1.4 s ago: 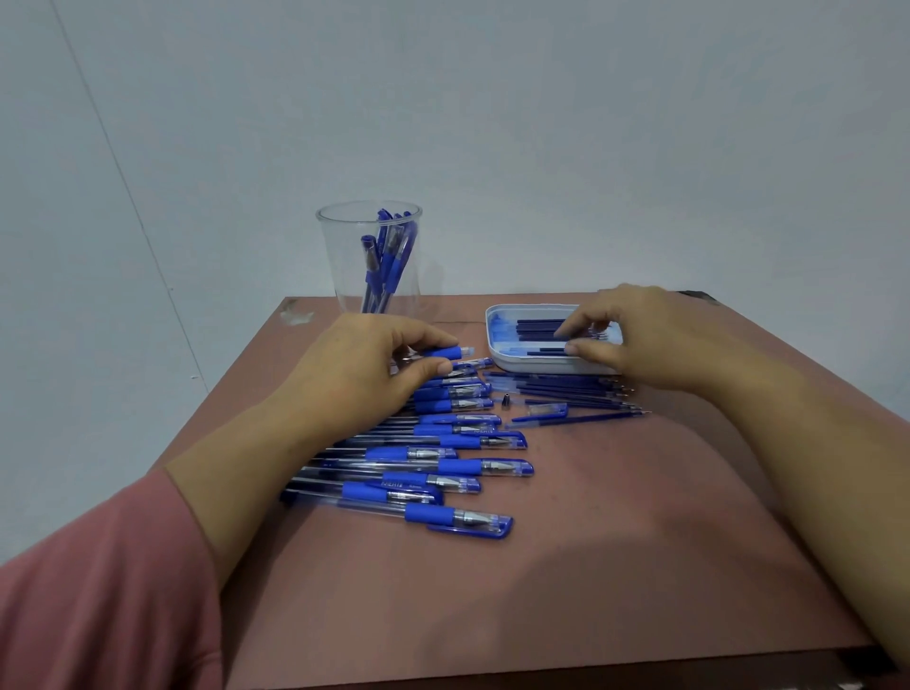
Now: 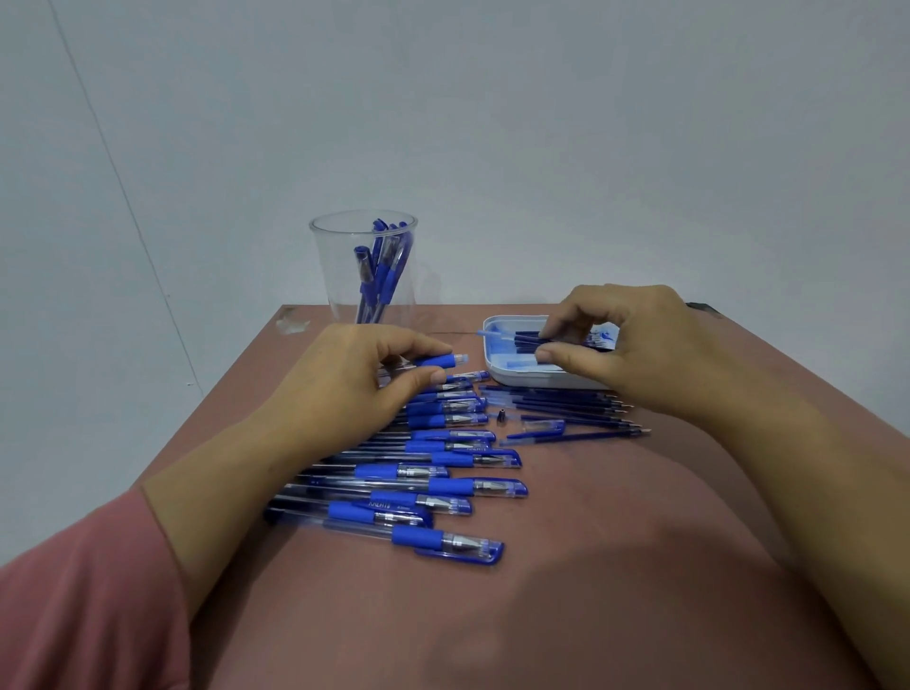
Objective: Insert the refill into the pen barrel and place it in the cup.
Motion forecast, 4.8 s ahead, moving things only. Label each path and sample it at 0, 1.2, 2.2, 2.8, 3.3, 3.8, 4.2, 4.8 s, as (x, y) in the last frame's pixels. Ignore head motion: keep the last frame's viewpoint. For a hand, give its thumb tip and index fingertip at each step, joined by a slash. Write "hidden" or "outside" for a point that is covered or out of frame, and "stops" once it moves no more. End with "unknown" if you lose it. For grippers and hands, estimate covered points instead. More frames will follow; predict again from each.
blue ink refill: (532, 340) (529, 348) (517, 371) (495, 366) (480, 366) (479, 361) hidden hidden
metal pen tip cone: (500, 417) (500, 417) (500, 417) (500, 417) (500, 417) (502, 367) (491, 361) (483, 364)
left hand: (445, 371)/(455, 344) (444, 364)/(451, 336) (459, 384)/(474, 352) (455, 380)/(468, 347) (454, 379)/(468, 349) (450, 376)/(462, 347) (454, 374)/(468, 347) (462, 378)/(476, 350)
right hand: (541, 354)/(543, 343) (535, 356)/(541, 353) (498, 381)/(482, 362) (508, 372)/(506, 355) (497, 406)/(487, 387) (505, 373)/(505, 373) (495, 365)/(495, 355) (489, 369)/(485, 359)

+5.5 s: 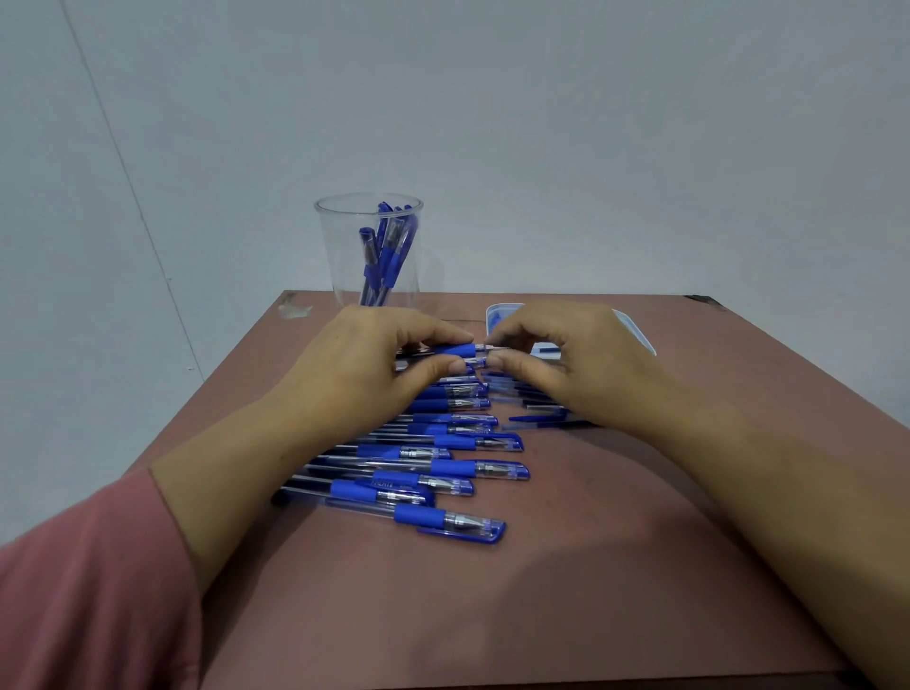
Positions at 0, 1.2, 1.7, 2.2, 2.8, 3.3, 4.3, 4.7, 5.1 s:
blue gel pen: (431, 351) (434, 352) (430, 348) (432, 350) (430, 351) (431, 351) (495, 336) (531, 293) (498, 121)
clear pen cap with blue clip: (540, 417) (540, 417) (540, 417) (526, 409) (523, 353) (519, 344) (541, 323) (586, 282) (557, 129)
left hand: (465, 362)/(482, 334) (469, 363)/(486, 332) (459, 359)/(477, 326) (461, 360)/(479, 327) (457, 361)/(478, 328) (461, 360)/(480, 330) (481, 375)/(445, 299) (454, 452)/(426, 378) (449, 445)/(429, 380)
right hand: (489, 351)/(486, 344) (492, 355)/(484, 334) (531, 395)/(529, 380) (524, 413)/(514, 401) (517, 367)/(518, 339) (506, 356)/(522, 336) (519, 334)/(529, 322) (562, 283)/(571, 276) (537, 134)/(557, 110)

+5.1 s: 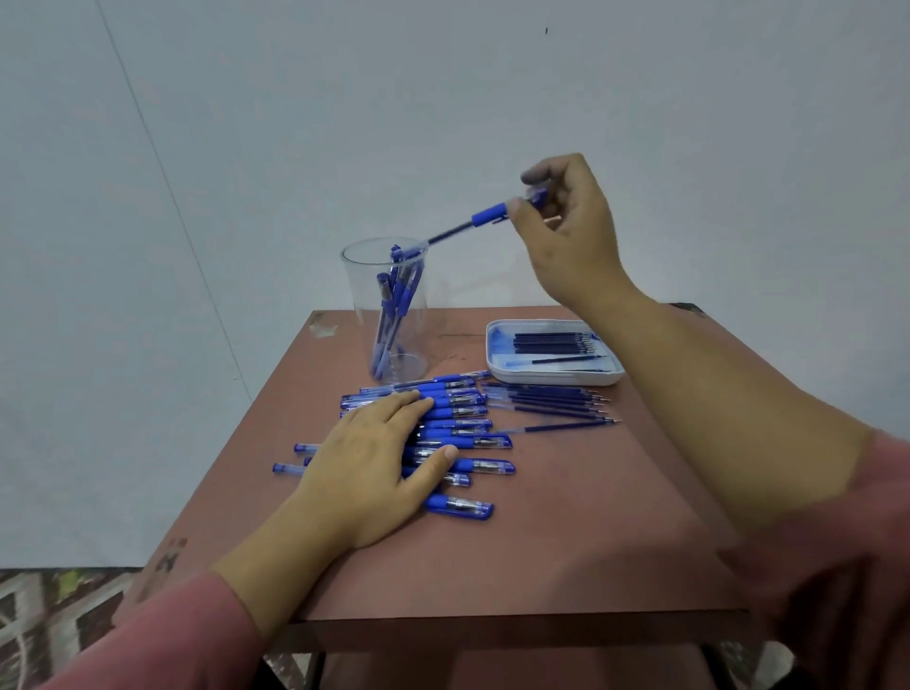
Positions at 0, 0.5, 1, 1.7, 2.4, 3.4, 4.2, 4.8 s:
blue gel pen: (472, 223) (379, 288) stops
blue gel pen: hidden hidden (429, 422) (438, 370) (441, 368) (429, 377) stops
clear pen cap with blue clip: hidden hidden hidden (483, 358) (474, 351) (503, 403) stops
left hand: (450, 446)/(436, 393) (446, 443)/(435, 389) (443, 439)/(435, 390) (460, 382)/(471, 354) (466, 369)/(470, 352) (456, 390)/(463, 360) stops
right hand: (513, 202)/(528, 183) (434, 256)/(439, 250) (464, 407)/(457, 383) (489, 364)/(486, 360) (489, 363)/(484, 352) (495, 367)/(492, 371) (477, 389)/(478, 375) (479, 382)/(471, 372)

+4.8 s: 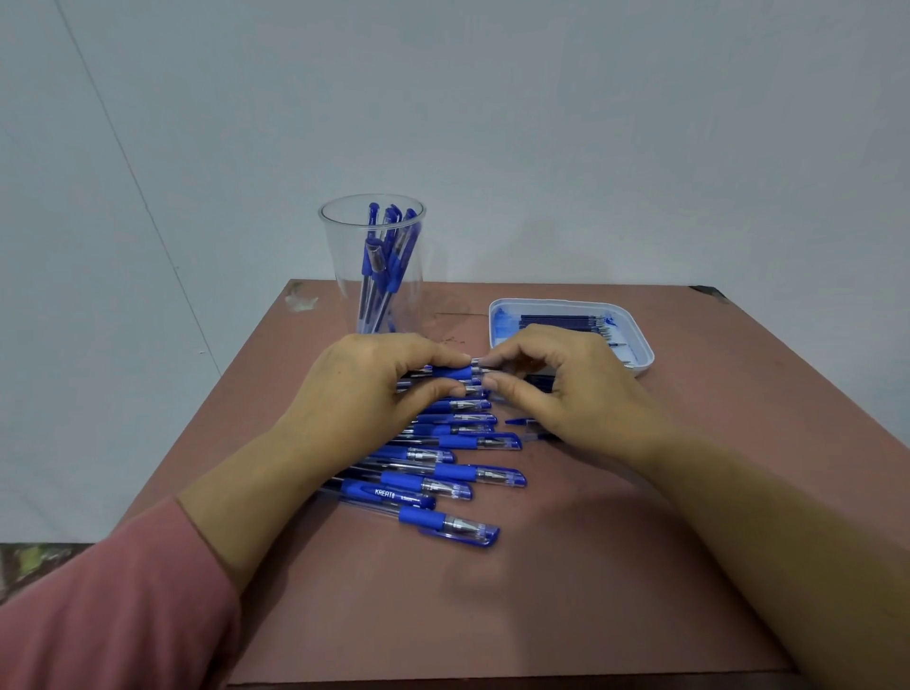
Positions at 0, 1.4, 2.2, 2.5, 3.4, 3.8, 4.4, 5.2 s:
blue gel pen: (429, 373) (419, 371) (427, 372) (427, 368) (407, 353) (406, 353) (406, 358) (415, 361)
metal pen tip cone: (481, 371) (501, 410) (511, 413) stops
blue ink refill: hidden (476, 363) (493, 367) (497, 366) (560, 338) (555, 385) (570, 409) (570, 409)
blue ink refill: (581, 357) (581, 357) (581, 357) (581, 357) (581, 357) (581, 357) (562, 349) (555, 363)
left hand: (464, 382)/(469, 351) (448, 377)/(454, 348) (459, 381)/(465, 350) (458, 376)/(465, 349) (434, 357)/(440, 330) (438, 358)/(442, 331) (438, 361)/(443, 336) (449, 368)/(454, 341)
right hand: (486, 377)/(476, 364) (508, 399)/(486, 402) (509, 365)/(499, 353) (510, 370)/(496, 357) (574, 335)/(563, 336) (568, 375)/(568, 380) (564, 350)/(552, 342) (532, 371)/(529, 361)

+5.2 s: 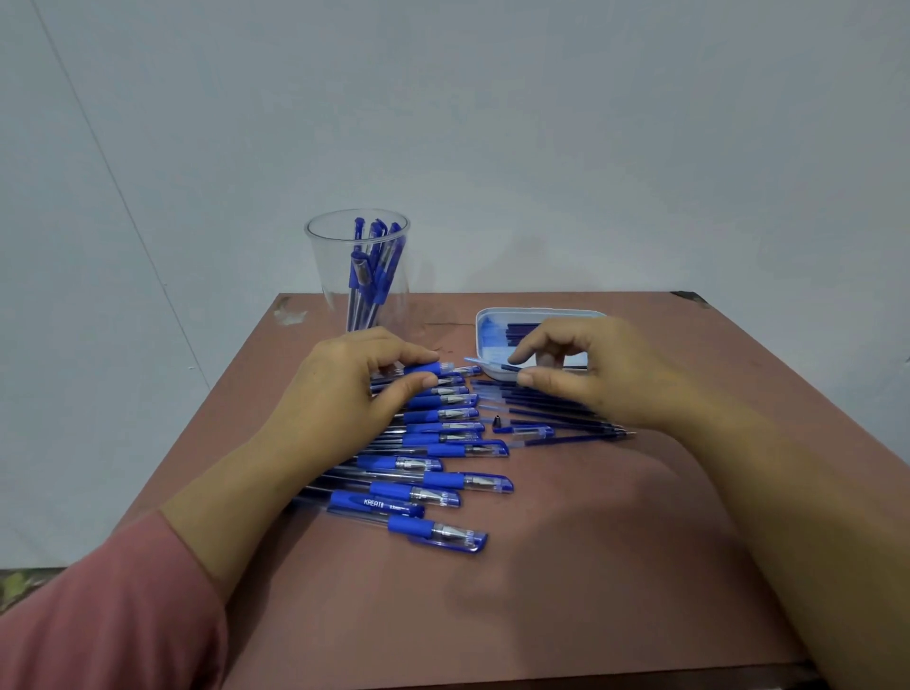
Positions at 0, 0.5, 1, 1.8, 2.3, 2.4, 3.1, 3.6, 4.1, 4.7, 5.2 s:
blue gel pen: (401, 371) (401, 370) (410, 388) (408, 380) (404, 375) (404, 375) (406, 377) (411, 381) (414, 379) stops
metal pen tip cone: (496, 421) (496, 421) (496, 421) (496, 421) (496, 421) (496, 421) (485, 369) (461, 379) (464, 376) (462, 375) (469, 372)
blue ink refill: (520, 368) (505, 374) (488, 384) (476, 376) (464, 370) (464, 371) (465, 371) hidden hidden hidden hidden
left hand: (435, 377)/(440, 350) (432, 375)/(439, 348) (444, 390)/(449, 368) (442, 385)/(446, 362) (439, 382)/(445, 357) (438, 383)/(445, 358) (439, 384)/(445, 358) (445, 387)/(455, 362) (446, 385)/(455, 358) stops
right hand: (517, 378)/(513, 368) (505, 380)/(500, 370) (496, 383)/(480, 378) (493, 381)/(484, 372) (498, 384)/(481, 361) (502, 405)/(480, 390) (492, 367)/(487, 359) (466, 381)/(459, 376) (465, 387)/(455, 363) (464, 375)/(458, 367) (468, 377)/(458, 356)

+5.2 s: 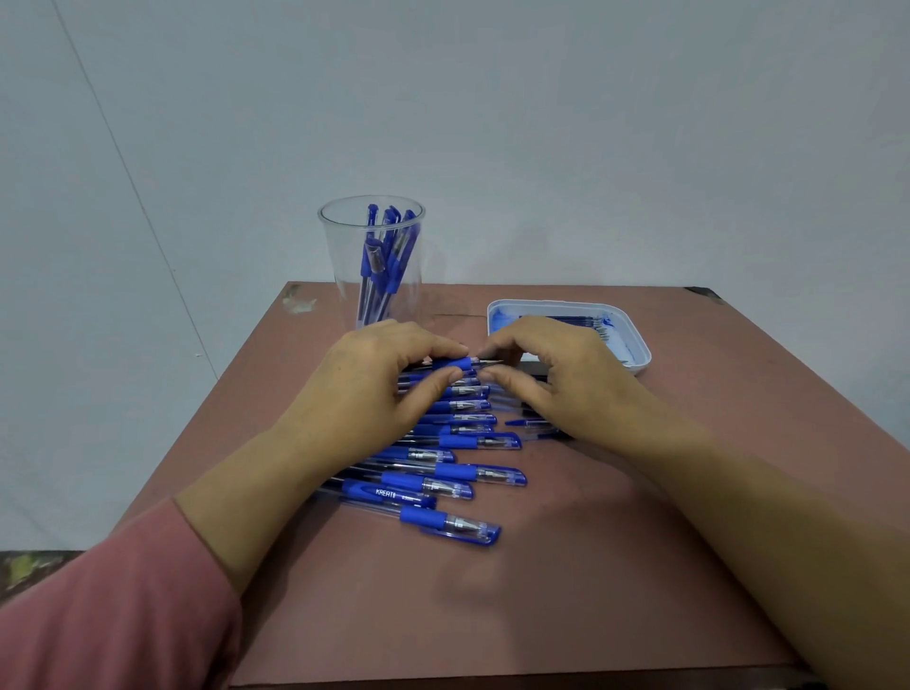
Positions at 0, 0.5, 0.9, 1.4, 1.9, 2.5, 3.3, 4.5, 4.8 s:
blue gel pen: (431, 367) (422, 364) (418, 364) (423, 368) (427, 369) (431, 368) (484, 335) (357, 281) (357, 281)
clear pen cap with blue clip: (529, 423) (529, 423) (531, 423) (517, 365) (505, 373) (493, 362) (556, 319) hidden hidden
left hand: (458, 370)/(467, 344) (445, 367)/(457, 340) (443, 369)/(456, 342) (448, 373)/(461, 347) (453, 373)/(463, 347) (454, 371)/(461, 349) (441, 467)/(423, 387) (424, 446)/(420, 395) (426, 445)/(420, 395)
right hand: (481, 369)/(472, 347) (520, 402)/(520, 388) (527, 427)/(519, 417) (522, 366)/(514, 363) (495, 380)/(478, 355) (484, 368)/(478, 349) (542, 320)/(538, 308) (446, 276)/(434, 252) (490, 435)/(484, 417)

